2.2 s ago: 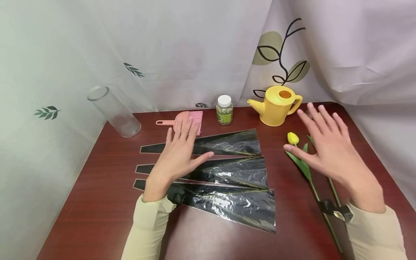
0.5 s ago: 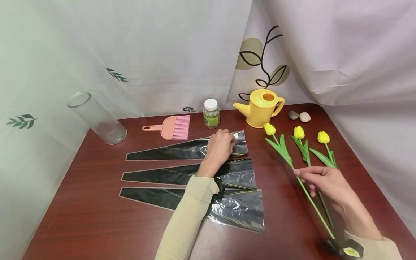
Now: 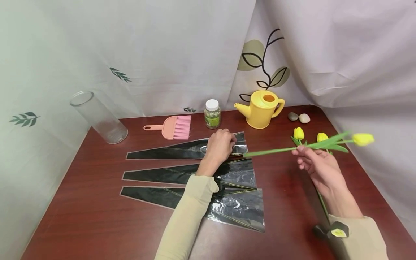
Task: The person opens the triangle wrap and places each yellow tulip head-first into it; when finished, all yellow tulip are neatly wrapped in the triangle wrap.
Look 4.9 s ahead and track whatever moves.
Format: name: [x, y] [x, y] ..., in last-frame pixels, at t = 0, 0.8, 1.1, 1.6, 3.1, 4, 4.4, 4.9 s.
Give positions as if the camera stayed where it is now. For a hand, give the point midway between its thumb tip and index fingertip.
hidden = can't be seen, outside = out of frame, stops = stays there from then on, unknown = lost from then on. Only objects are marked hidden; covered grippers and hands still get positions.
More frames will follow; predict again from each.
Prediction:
yellow tulip: [307, 147] [268, 142] [250, 143] [244, 147] [243, 147] [239, 149] stops
black triangular plastic wrap: [195, 149] [193, 149] [190, 148] [188, 154] [188, 154] [195, 151] stops
right hand: [298, 150] [261, 143] [244, 145] [250, 144] [270, 145] [249, 148] [252, 146] [265, 148]

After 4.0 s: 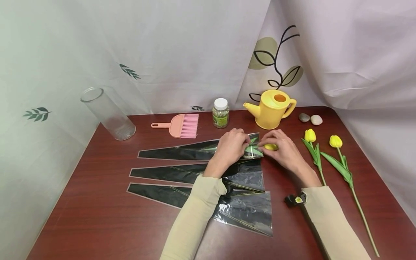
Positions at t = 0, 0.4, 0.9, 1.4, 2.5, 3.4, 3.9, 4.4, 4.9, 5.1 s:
yellow tulip: [248, 149] [248, 149] [249, 150] [249, 151] [249, 148] [211, 148] stops
yellow tulip: [320, 169] [320, 169] [320, 169] [320, 169] [320, 169] [320, 169] [334, 182] [335, 183] [335, 181] [352, 180]
left hand: [247, 144] [247, 144] [247, 144] [247, 145] [248, 143] [250, 149] [249, 177] [250, 173] [253, 172] [253, 171]
right hand: [258, 149] [262, 147] [275, 150] [274, 151] [257, 147] [315, 149] [325, 181] [324, 180] [318, 171] [325, 164]

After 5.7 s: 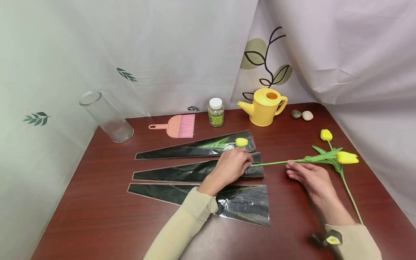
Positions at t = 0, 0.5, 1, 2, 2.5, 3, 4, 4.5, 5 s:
yellow tulip: [298, 161] [261, 165] [258, 165] [255, 163] [251, 166] [250, 166] [252, 166] [251, 166] [220, 169]
right hand: [287, 164] [258, 170] [292, 144] [281, 162] [262, 165] [274, 161] [263, 168] [262, 168] [280, 158]

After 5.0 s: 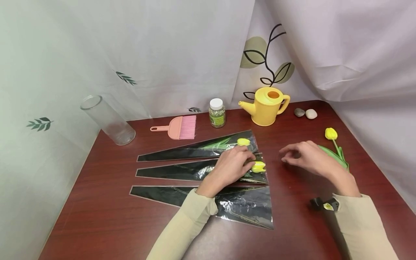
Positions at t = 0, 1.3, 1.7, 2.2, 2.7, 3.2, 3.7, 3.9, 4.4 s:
yellow tulip: [346, 167] [352, 178] [352, 178] [350, 175] [340, 170] [346, 185] [327, 192] [312, 192] [279, 194]
black triangular plastic wrap: [219, 202] [207, 198] stops
left hand: [254, 162] [259, 208] [258, 205] [259, 204] [259, 202] [259, 200] [260, 197] stops
right hand: [282, 158] [354, 184] [353, 181] [352, 179] [341, 177] [340, 188] [321, 193] [306, 193] [277, 196]

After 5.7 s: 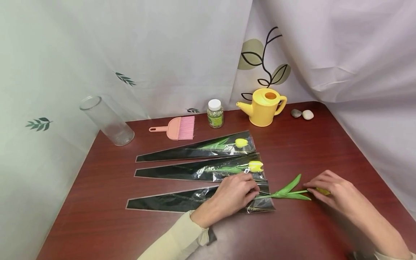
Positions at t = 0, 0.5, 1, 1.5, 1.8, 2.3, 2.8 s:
yellow tulip: [272, 196] [270, 196] [256, 198] [254, 200] stops
right hand: [308, 191] [305, 196] [278, 202] [272, 203] [271, 203] [280, 203] [292, 205]

